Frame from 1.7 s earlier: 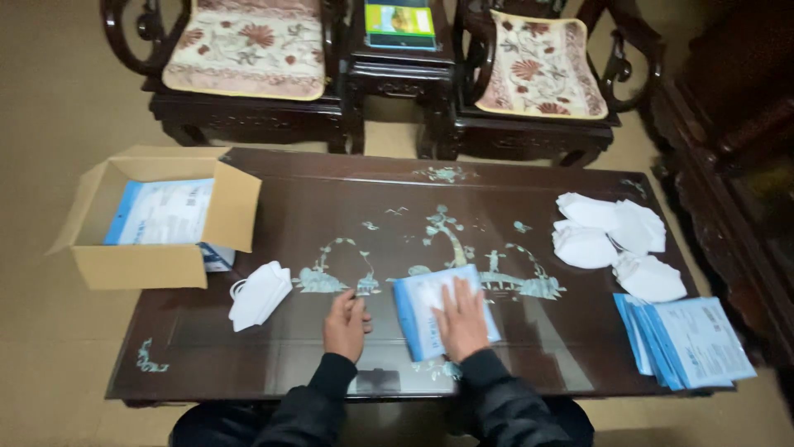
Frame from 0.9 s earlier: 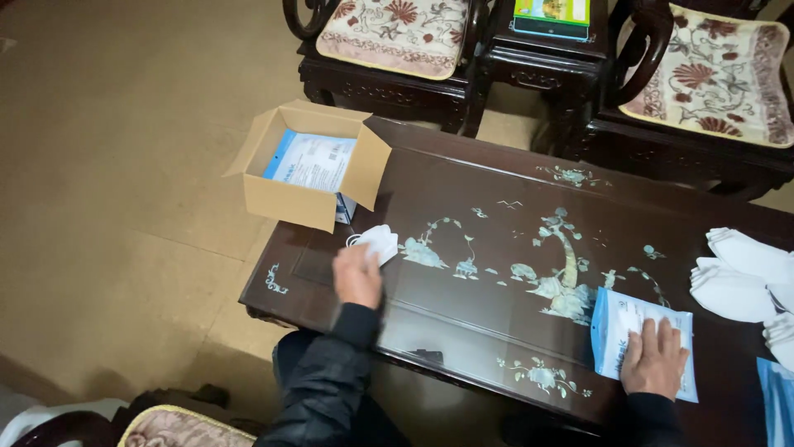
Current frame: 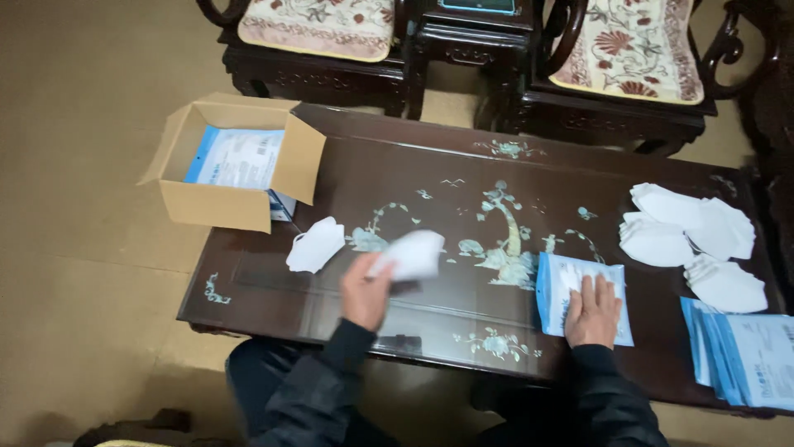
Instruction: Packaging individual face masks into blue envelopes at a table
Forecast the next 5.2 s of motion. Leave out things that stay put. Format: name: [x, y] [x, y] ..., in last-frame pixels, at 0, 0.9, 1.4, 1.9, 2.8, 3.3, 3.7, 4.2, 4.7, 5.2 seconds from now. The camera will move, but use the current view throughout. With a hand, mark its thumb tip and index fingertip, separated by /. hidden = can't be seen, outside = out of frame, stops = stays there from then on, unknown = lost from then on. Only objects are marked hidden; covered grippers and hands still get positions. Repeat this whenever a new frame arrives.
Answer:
blue and white mask envelope: [583, 299] [584, 297] [584, 297] [584, 297] [584, 297] [583, 297] [554, 288] [487, 288] stops
white folded face mask: [411, 256] [460, 268] [458, 259] [459, 258] [449, 279] [451, 280] [469, 293] [449, 292] hidden hidden
left hand: [395, 267]/[388, 259] [441, 264]/[439, 265] [453, 270]/[449, 272] [450, 274]/[449, 274] [455, 269]/[448, 267] [453, 269]/[447, 266] [468, 280]/[464, 280] [448, 278]/[443, 280] [479, 277]/[472, 278] [473, 284]/[457, 293]
right hand: [574, 290]/[586, 277] [518, 268]/[514, 265] [462, 279]/[461, 283] [463, 278]/[462, 283] [471, 276]/[477, 270] [537, 296]/[566, 284] [531, 294]/[535, 296] [469, 292]/[485, 281] [485, 287]/[503, 259] [481, 290]/[492, 261]

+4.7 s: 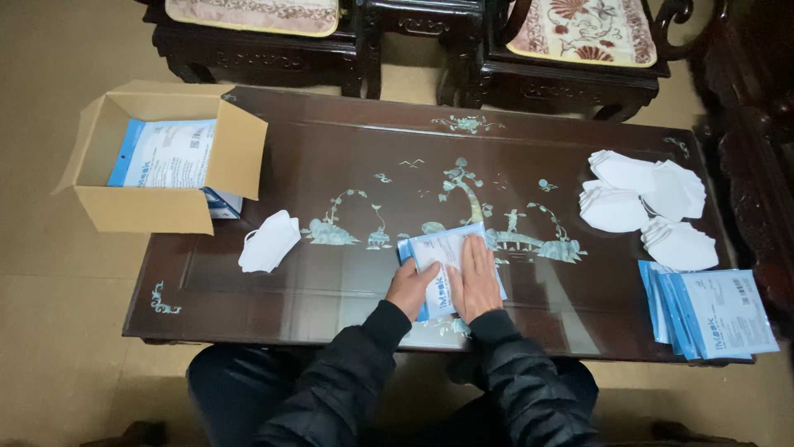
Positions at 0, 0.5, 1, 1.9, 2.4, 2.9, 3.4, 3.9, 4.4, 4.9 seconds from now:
blue and white mask envelope: [450, 269] [450, 270] [450, 269] [511, 267] [540, 268] stops
white folded face mask: [269, 242] [269, 242] [269, 242] [269, 242] [269, 242] [271, 237] [270, 237] [383, 247] [412, 242] [415, 243]
left hand: [443, 260]/[437, 261] [439, 267]/[423, 278] [439, 261]/[427, 259] [373, 256]/[373, 252] [377, 259]/[378, 252] [273, 258]/[245, 248] [268, 254]/[243, 237] [372, 255]/[361, 250] [399, 249]/[394, 245] [396, 250]/[395, 245]
right hand: [450, 269]/[466, 240] [446, 273]/[455, 243] [445, 272]/[453, 244] [504, 264]/[513, 243] [530, 264]/[542, 245] [529, 260]/[543, 244] [525, 263]/[538, 246] [527, 264]/[541, 246] [527, 262]/[541, 246] [517, 261]/[546, 238]

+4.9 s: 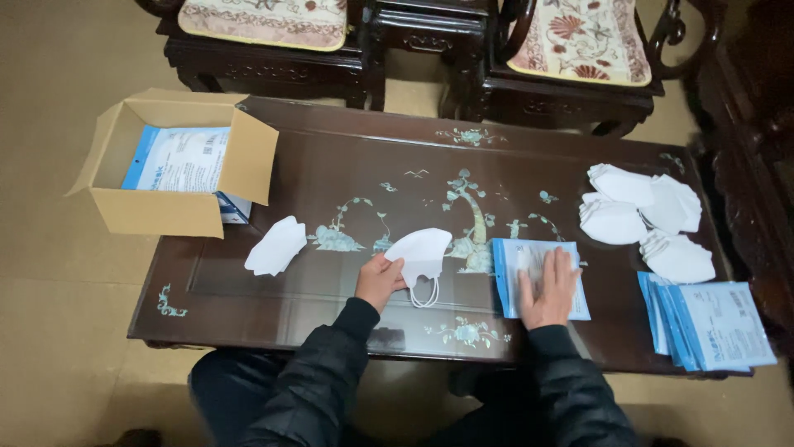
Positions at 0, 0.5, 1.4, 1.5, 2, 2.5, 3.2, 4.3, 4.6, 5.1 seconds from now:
blue and white mask envelope: [540, 279] [539, 280] [539, 280] [539, 280] [539, 280] [539, 281] [456, 278] stops
white folded face mask: [419, 253] [425, 251] [420, 273] [416, 282] [410, 271] [410, 274] [415, 280] hidden hidden hidden
left hand: [401, 260]/[400, 255] [417, 267]/[413, 263] [409, 276]/[411, 267] [405, 276]/[408, 266] [414, 262]/[407, 260] [410, 264]/[405, 260] [420, 273]/[416, 272] [441, 276]/[429, 284] [448, 266]/[423, 267] [397, 262]/[391, 258]
right hand: [520, 273]/[548, 251] [425, 266]/[425, 268] [440, 265]/[427, 261] [430, 276]/[431, 262] [449, 263]/[456, 255] [501, 287]/[517, 279] [427, 292]/[433, 297] [452, 283]/[460, 255] [451, 282]/[459, 254] [441, 283]/[451, 255]

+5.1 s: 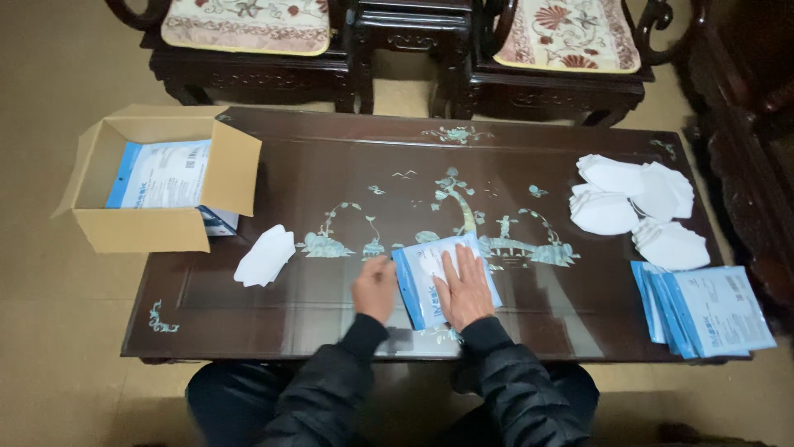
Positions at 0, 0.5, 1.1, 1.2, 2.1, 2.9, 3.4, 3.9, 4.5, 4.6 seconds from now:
blue and white mask envelope: [447, 279] [527, 274] [538, 273] stops
white folded face mask: [264, 256] [264, 256] [269, 254] [269, 253] [401, 272] [414, 257] [410, 251] [409, 266] stops
left hand: [390, 262]/[384, 258] [375, 271]/[373, 263] [267, 266]/[246, 250] [266, 271]/[249, 255] [384, 271]/[375, 268] [395, 260]/[397, 263] [407, 267]/[406, 269] [407, 278]/[407, 270] [414, 261]/[402, 261] [411, 263]/[401, 262]
right hand: [434, 280]/[443, 253] [520, 269]/[528, 249] [527, 267]/[537, 250] [526, 266]/[537, 250] [526, 268]/[537, 251] [426, 264]/[428, 262] [418, 269]/[418, 275] [426, 271]/[425, 273] [426, 270]/[433, 261] [434, 266]/[443, 257]

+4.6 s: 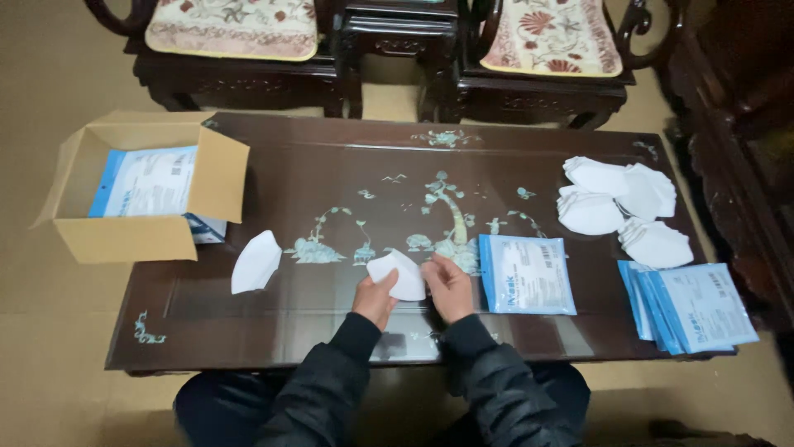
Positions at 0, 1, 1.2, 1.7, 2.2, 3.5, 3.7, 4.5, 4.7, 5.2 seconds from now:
blue and white mask envelope: [526, 274] [467, 274] [443, 278] [439, 278] [438, 279] [437, 281] [470, 272] [528, 269] stops
white folded face mask: [398, 274] [425, 288] [406, 283] hidden hidden hidden hidden hidden hidden hidden
white folded face mask: [256, 262] [256, 262] [256, 262] [256, 262] [256, 262] [256, 262] [256, 262] [260, 256] [260, 258] [396, 267]
left hand: [402, 265]/[393, 264] [423, 281]/[421, 284] [409, 277]/[405, 275] [441, 262]/[429, 263] [431, 278]/[415, 283] [360, 273]/[356, 266] [364, 273]/[360, 268] [261, 273]/[233, 264] [261, 275]/[238, 261] [392, 283]/[386, 284]
right hand: [426, 267]/[434, 259] [456, 281]/[458, 285] [420, 289]/[425, 291] [439, 280]/[451, 251] [435, 282]/[445, 252] [426, 281]/[435, 255] [464, 271]/[468, 250] [523, 267]/[529, 248] stops

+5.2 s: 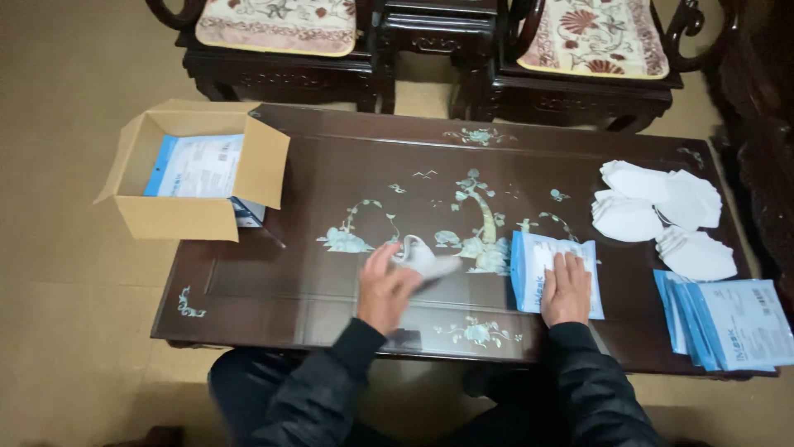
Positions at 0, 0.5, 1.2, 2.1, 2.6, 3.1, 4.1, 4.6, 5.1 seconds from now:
blue and white mask envelope: [556, 274] [555, 274] [554, 274] [554, 274] [555, 274] [523, 269] [447, 274] stops
white folded face mask: [424, 261] [433, 257] [428, 249] [426, 275] [423, 271] [438, 279] hidden hidden hidden
left hand: [419, 277]/[413, 277] [416, 257]/[412, 250] [420, 253]/[416, 253] [401, 247]/[419, 248] [421, 261]/[417, 260] [440, 266]/[435, 268] [457, 261]/[446, 263] [435, 268]/[431, 268] [427, 267]/[409, 254]
right hand: [548, 272]/[557, 254] [544, 270]/[566, 253] [437, 265]/[438, 265] [442, 269]/[447, 259] [516, 260]/[538, 248] [499, 271]/[505, 273] [453, 268]/[465, 243] [450, 268]/[461, 244] [449, 269]/[457, 247]

